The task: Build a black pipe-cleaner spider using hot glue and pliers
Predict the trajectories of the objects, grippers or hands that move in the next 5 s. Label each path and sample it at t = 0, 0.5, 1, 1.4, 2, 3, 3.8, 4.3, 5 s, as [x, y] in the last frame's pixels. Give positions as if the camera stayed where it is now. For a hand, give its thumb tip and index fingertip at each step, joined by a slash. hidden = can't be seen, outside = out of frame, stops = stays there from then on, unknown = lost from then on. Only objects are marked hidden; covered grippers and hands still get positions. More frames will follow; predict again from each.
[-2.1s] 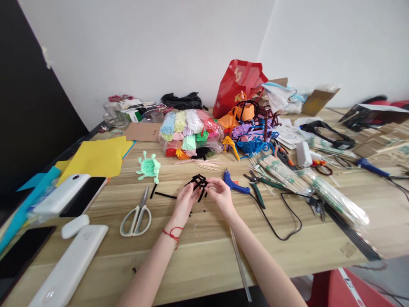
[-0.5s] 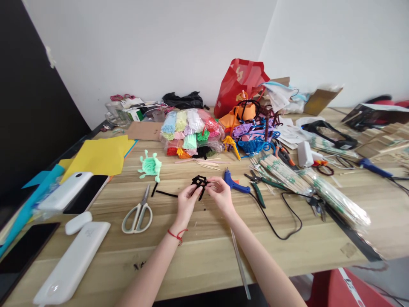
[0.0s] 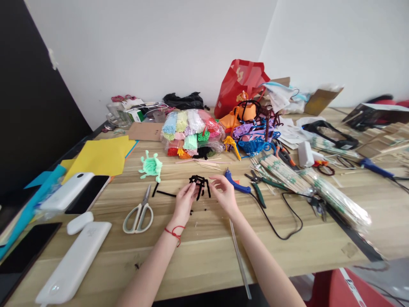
left hand: [196, 185]/[198, 184] [200, 187]/[201, 185] [202, 189]/[201, 187] [202, 189]/[203, 187] [205, 192]/[203, 187] [201, 189]/[200, 183] [201, 189]/[198, 186] [202, 190]/[204, 190] [200, 189]/[200, 187]
right hand: [210, 185]/[210, 179] [209, 186]/[206, 183] [208, 187]/[204, 184] [208, 187]/[205, 184] [212, 184]/[211, 181] [208, 185]/[208, 183] [208, 188]/[209, 184] [210, 186]/[211, 184] [237, 190]/[230, 176]

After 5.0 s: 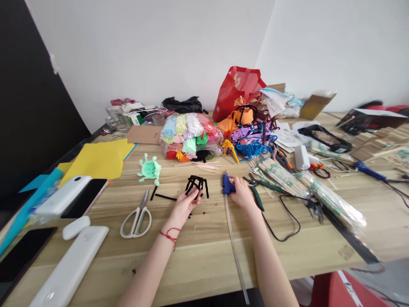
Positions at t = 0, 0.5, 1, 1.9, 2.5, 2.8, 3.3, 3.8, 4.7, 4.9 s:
blue hot glue gun: [228, 185] [227, 181] [219, 187] [220, 186] [222, 185] [222, 185] [219, 185] stops
right hand: [236, 193]/[229, 179] [226, 178]/[221, 176] [222, 179]/[217, 192] [219, 181]/[218, 191] [219, 187]/[214, 179] [216, 190]/[214, 178] [217, 186]/[215, 181] [217, 185]/[213, 182] [214, 187]/[216, 180] [213, 187]/[215, 181]

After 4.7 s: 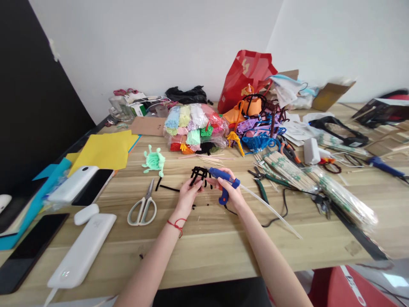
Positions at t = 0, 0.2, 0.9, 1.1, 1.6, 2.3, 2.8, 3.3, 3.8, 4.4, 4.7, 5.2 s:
right hand: [219, 179]/[221, 173] [218, 180]/[220, 173] [216, 182]/[218, 175] [220, 179]/[219, 174] [220, 179]/[217, 176] [219, 180]/[216, 176] [219, 180]/[216, 176] [219, 180]/[216, 176] [219, 180]/[215, 176] [218, 180]/[215, 176] [221, 178]/[227, 168] [230, 185]/[230, 174]

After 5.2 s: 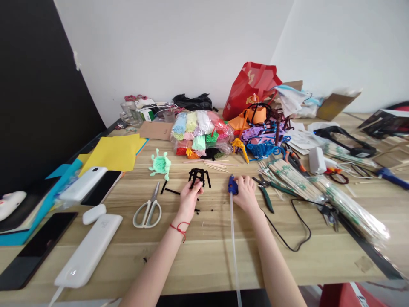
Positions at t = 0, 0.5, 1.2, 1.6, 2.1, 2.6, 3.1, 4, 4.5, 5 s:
black pipe-cleaner spider: [199, 176] [204, 179] [208, 180] stops
left hand: [202, 185]/[199, 182] [207, 187]/[205, 183] [212, 190]/[209, 185] [212, 190]/[210, 185] [211, 190]/[209, 185] [210, 192]/[210, 188] [210, 189]/[208, 186] [204, 186]/[207, 184] [211, 190]/[208, 187] [211, 190]/[210, 187]
right hand: [234, 191]/[234, 180] [222, 189]/[220, 184] [216, 188]/[218, 187] [217, 187]/[221, 184] [219, 185]/[223, 183] [219, 187]/[217, 184] [215, 190]/[216, 187] stops

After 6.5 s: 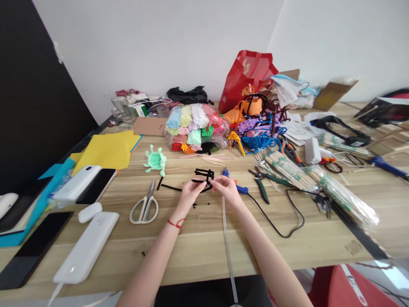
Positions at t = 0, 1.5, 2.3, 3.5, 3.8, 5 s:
black pipe-cleaner spider: [206, 177] [206, 177] [207, 177] [205, 181] [205, 182] [203, 185]
left hand: [205, 183]/[205, 182] [201, 180]/[206, 180] [166, 170]/[168, 176] [174, 171]/[173, 179] [179, 173]/[177, 182] [200, 183]/[201, 183]

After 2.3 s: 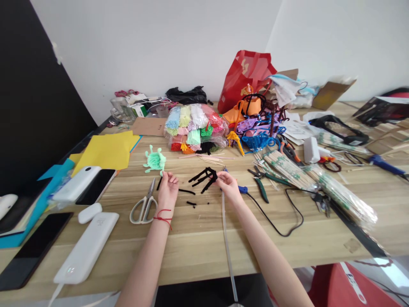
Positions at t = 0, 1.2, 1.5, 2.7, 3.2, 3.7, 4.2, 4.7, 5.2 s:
black pipe-cleaner spider: [206, 177] [204, 181] [204, 182] [202, 185] [202, 191] [202, 192] [204, 185] stops
left hand: [166, 170]/[168, 176] [174, 171]/[173, 179] [178, 173]/[177, 182] [200, 183]/[201, 183] [201, 184]/[202, 183] [201, 184]/[201, 186] [191, 177]/[191, 177] [188, 175]/[186, 176] [186, 175]/[185, 175]
right hand: [215, 180]/[218, 177] [214, 182]/[219, 178] [213, 183]/[217, 179] [207, 186]/[205, 182] [205, 189]/[203, 185] [205, 190]/[201, 186] [210, 184]/[209, 178] stops

